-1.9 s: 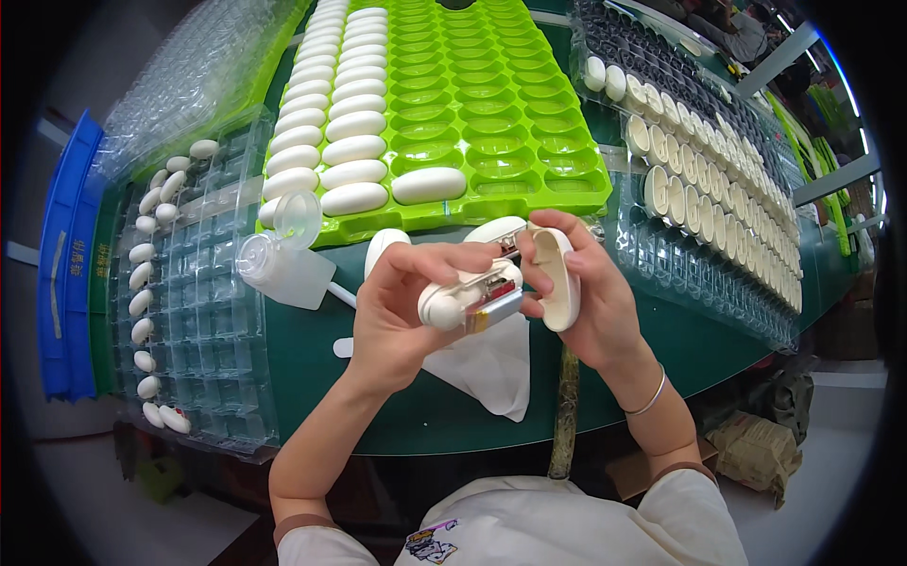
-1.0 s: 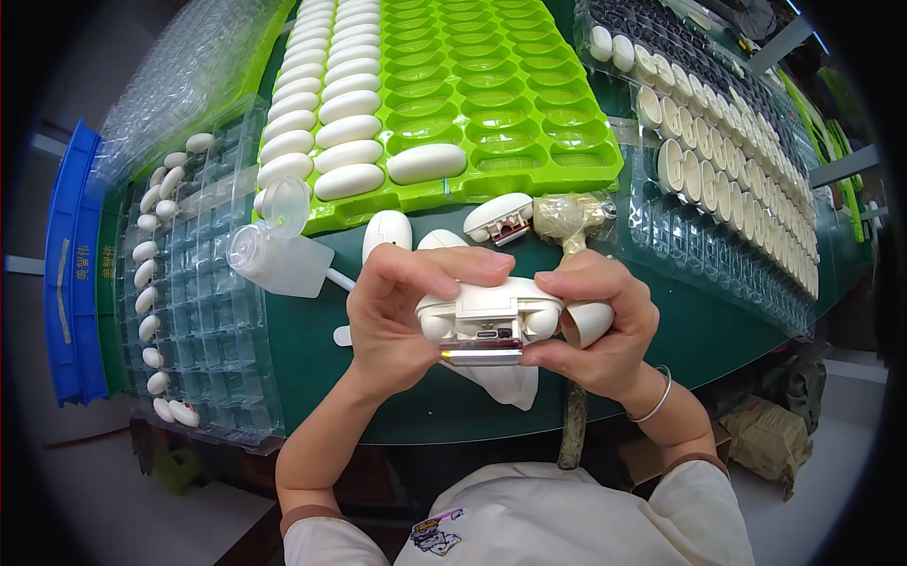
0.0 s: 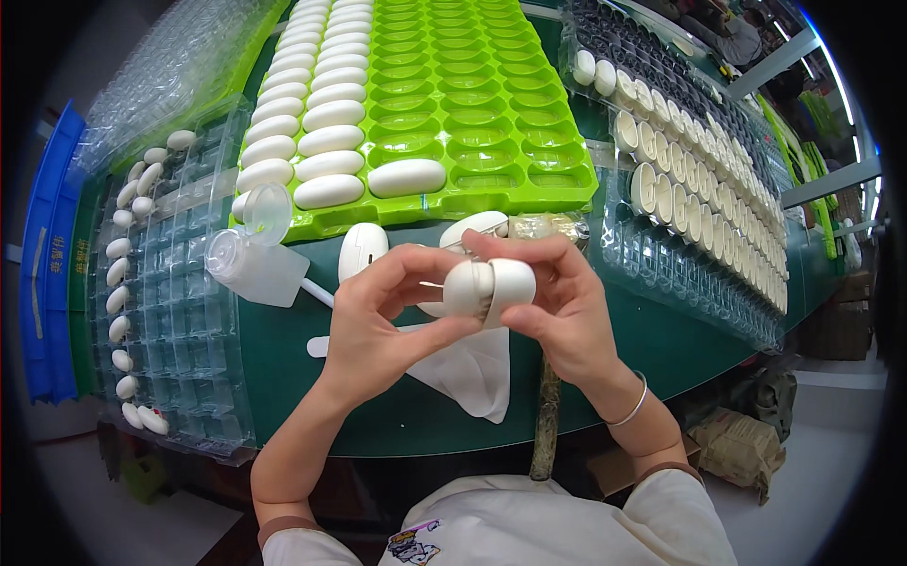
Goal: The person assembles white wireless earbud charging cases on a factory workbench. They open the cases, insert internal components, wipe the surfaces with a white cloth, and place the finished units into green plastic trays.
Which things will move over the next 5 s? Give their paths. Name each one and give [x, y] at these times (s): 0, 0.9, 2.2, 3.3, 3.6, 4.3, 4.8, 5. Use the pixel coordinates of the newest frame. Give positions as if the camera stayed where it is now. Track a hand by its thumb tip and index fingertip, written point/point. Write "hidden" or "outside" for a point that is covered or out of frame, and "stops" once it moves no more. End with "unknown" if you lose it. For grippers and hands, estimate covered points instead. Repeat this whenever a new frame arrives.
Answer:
white earbud case body with lid and battery: [468, 290] [472, 330] [484, 293] [436, 275] [507, 275] [499, 291] [532, 228] [541, 215]
white earbud case outer shell: [512, 289] [502, 329] [497, 320] [458, 295] [509, 303] [503, 323] [532, 258] [537, 243]
left hand: [472, 324]/[462, 267] [465, 346]/[464, 327] [523, 346]/[467, 288] [480, 305]/[429, 306] [493, 343]/[417, 328] [476, 337]/[426, 240] [452, 305]/[414, 286] [415, 322]/[403, 308]
right hand: [509, 317]/[504, 238] [499, 343]/[509, 336] [538, 231]/[480, 254] [478, 295]/[479, 263] [485, 327]/[527, 258] [484, 347]/[529, 282] [509, 289]/[568, 224] [519, 263]/[577, 213]

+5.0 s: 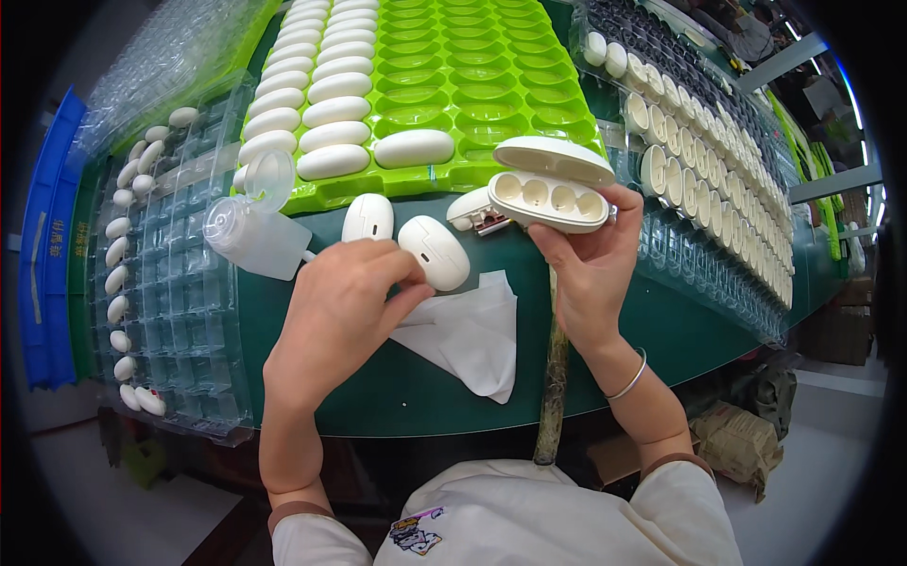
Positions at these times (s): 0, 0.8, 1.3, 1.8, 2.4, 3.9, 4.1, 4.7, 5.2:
white earbud case body with lid and battery: [551, 185] [521, 220] [511, 220] [508, 223] [527, 233] [523, 255] [521, 255] [474, 273] [456, 280]
white earbud case outer shell: [547, 214] [513, 242] [501, 239] [499, 242] [518, 255] [515, 277] [513, 277] [500, 320] [486, 317]
flat white nail file: [338, 321] [409, 319] [486, 271] [498, 271] [481, 372] [315, 309] stops
white wiping cloth: [468, 335] [468, 335] [468, 335] [468, 335] [468, 335] [451, 321] [475, 316] [484, 325] [469, 326]
left hand: [418, 295]/[406, 280] [438, 335]/[432, 275] [478, 285]/[493, 227] [480, 303]/[496, 236] [508, 391]/[538, 358] [449, 352]/[441, 330] [471, 353]/[456, 326] [477, 326]/[501, 291] [463, 316]/[483, 292]
right hand: [528, 234]/[588, 184] [500, 265]/[568, 227] [495, 265]/[547, 241] [492, 270]/[542, 246] [495, 279]/[565, 245] [490, 307]/[552, 258] [489, 310]/[551, 259] [474, 317]/[509, 281] [470, 329]/[497, 298]

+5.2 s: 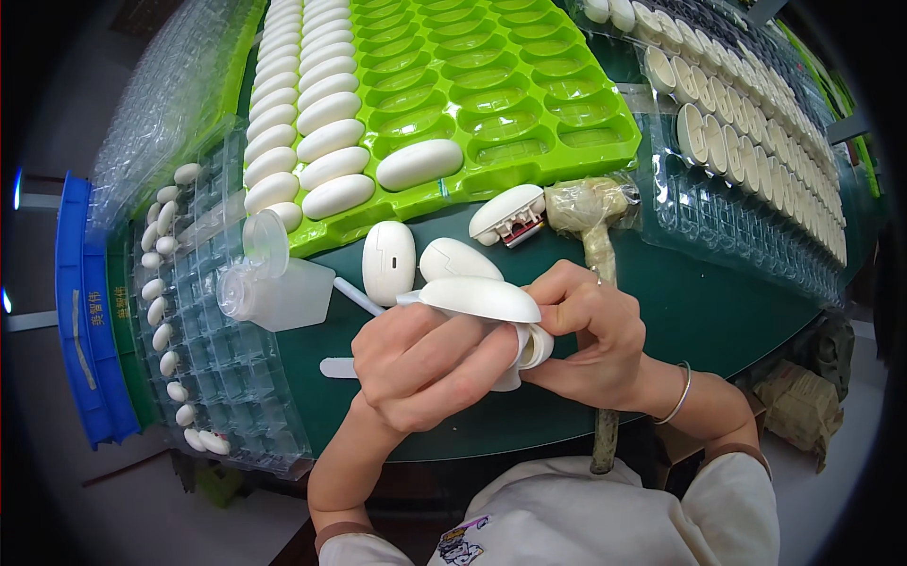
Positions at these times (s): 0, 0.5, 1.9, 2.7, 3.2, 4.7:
white earbud case body with lid and battery: [485, 311] [488, 306] [531, 300] [507, 283] [546, 253] [505, 301]
white earbud case outer shell: [522, 348] [515, 343] [531, 329] [539, 299] [544, 281] hidden
white wiping cloth: [499, 371] [491, 364] [439, 291] [464, 279] [479, 319] [457, 269]
left hand: [498, 348]/[511, 331] [491, 346]/[502, 323] [445, 318]/[454, 298] [516, 350]/[533, 323] [446, 349]/[466, 348] [496, 322]/[488, 311]
right hand: [507, 359]/[530, 330] [505, 362]/[533, 330] [517, 352]/[577, 308] [531, 312]/[541, 296] [531, 310]/[582, 266] [540, 314]/[546, 314]

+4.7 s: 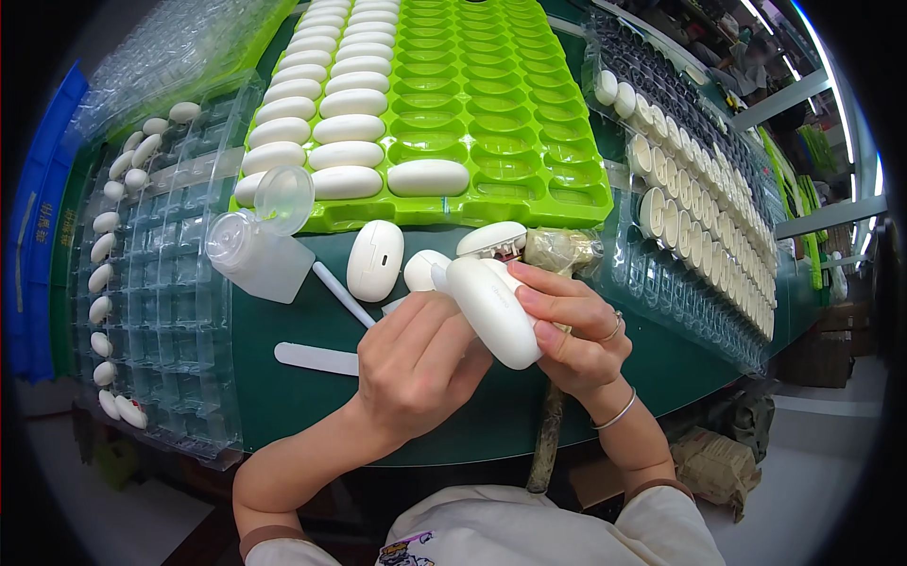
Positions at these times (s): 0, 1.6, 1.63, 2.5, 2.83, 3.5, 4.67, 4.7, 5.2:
white earbud case body with lid and battery: [493, 311] [542, 291] [539, 293] [491, 292] [491, 286] [499, 285] [482, 234] [480, 211] [433, 146]
white earbud case outer shell: hidden [537, 318] [535, 319] [496, 320] [495, 315] [494, 306] [480, 254] [478, 229] [432, 154]
white wiping cloth: [439, 280] [452, 358] [456, 355] [473, 386] stops
left hand: [476, 331]/[480, 315] [454, 406]/[447, 394] [463, 409]/[455, 398] [483, 349]/[484, 300] [456, 309]/[441, 232] [490, 325]/[492, 255] [462, 296]/[423, 208] [461, 294]/[425, 209] [449, 285]/[443, 236]
right hand: [518, 328]/[532, 325] [515, 342]/[580, 297] [512, 344]/[577, 298] [488, 342]/[517, 295] [499, 329]/[524, 283] [498, 307]/[519, 283] [504, 259]/[508, 217] [500, 235]/[507, 198] [519, 159]/[521, 137]

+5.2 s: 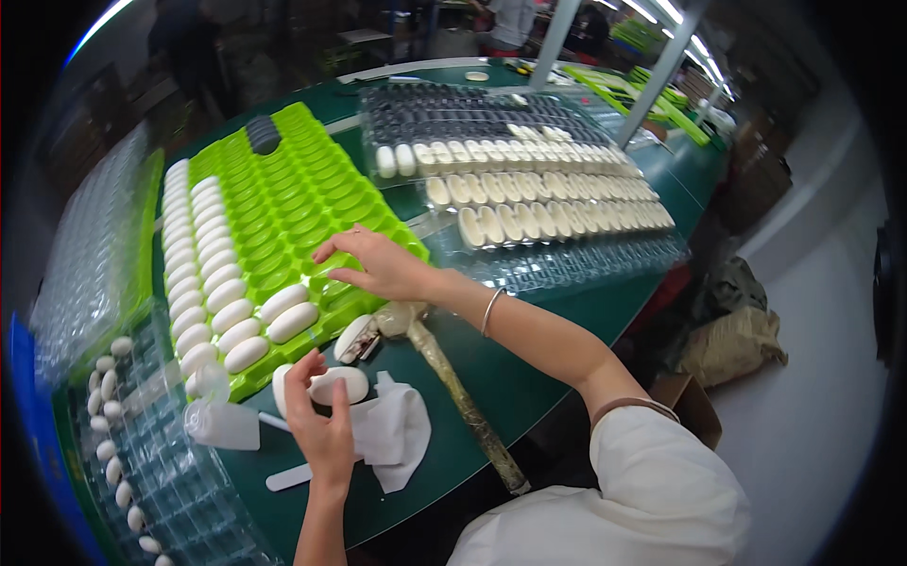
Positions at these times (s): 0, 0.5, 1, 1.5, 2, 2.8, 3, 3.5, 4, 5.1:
white earbud case outer shell: hidden [663, 218] [493, 241] [335, 372] [346, 401] [362, 393] [376, 397] [377, 385] [349, 372] [395, 427]
left hand: [339, 385]/[315, 357] [329, 385]/[322, 368] [338, 382]/[339, 368] [367, 368]/[307, 337] [349, 378]/[325, 383] [297, 372]/[341, 401] [333, 373]/[368, 395] [367, 386]/[357, 341] [323, 372]/[322, 335] [321, 393]/[266, 349]
right hand: [339, 272]/[332, 256] [671, 222]/[673, 220] [477, 245]/[489, 238] [362, 360]/[370, 371] [364, 422]/[367, 401] [384, 415]/[375, 393] [383, 420]/[372, 397] [375, 340]/[373, 377] [371, 359]/[354, 359] [377, 367]/[353, 359]

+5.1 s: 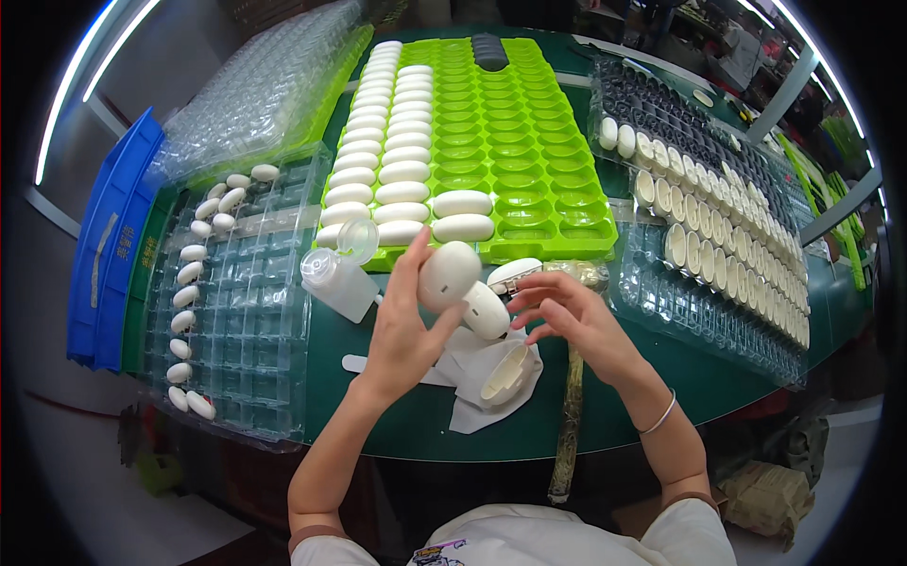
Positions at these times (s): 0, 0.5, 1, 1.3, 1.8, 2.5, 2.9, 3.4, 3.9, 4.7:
white earbud charging case: [448, 277] [518, 296] [533, 346] [528, 331] [525, 76] [502, 47] hidden hidden hidden hidden
white earbud charging case: [483, 310] [483, 310] [483, 310] [483, 310] [483, 310] [483, 310] [479, 310] [489, 298] [499, 277] [517, 310]
left hand: [459, 305]/[433, 238] [535, 328]/[518, 269] [531, 347]/[519, 332] [540, 348]/[521, 309] [548, 111]/[528, 66] [538, 121]/[516, 78] [471, 335]/[476, 286] [481, 324]/[484, 277] [510, 268]/[501, 231] [477, 292]/[511, 260]
right hand: [534, 311]/[511, 291] [541, 308]/[531, 240] [542, 389]/[565, 300] [541, 366]/[572, 288] [544, 87]/[547, 70] [518, 49]/[522, 42] [508, 36]/[511, 34] [533, 252]/[528, 223] [522, 270]/[500, 272] [520, 317]/[500, 286]

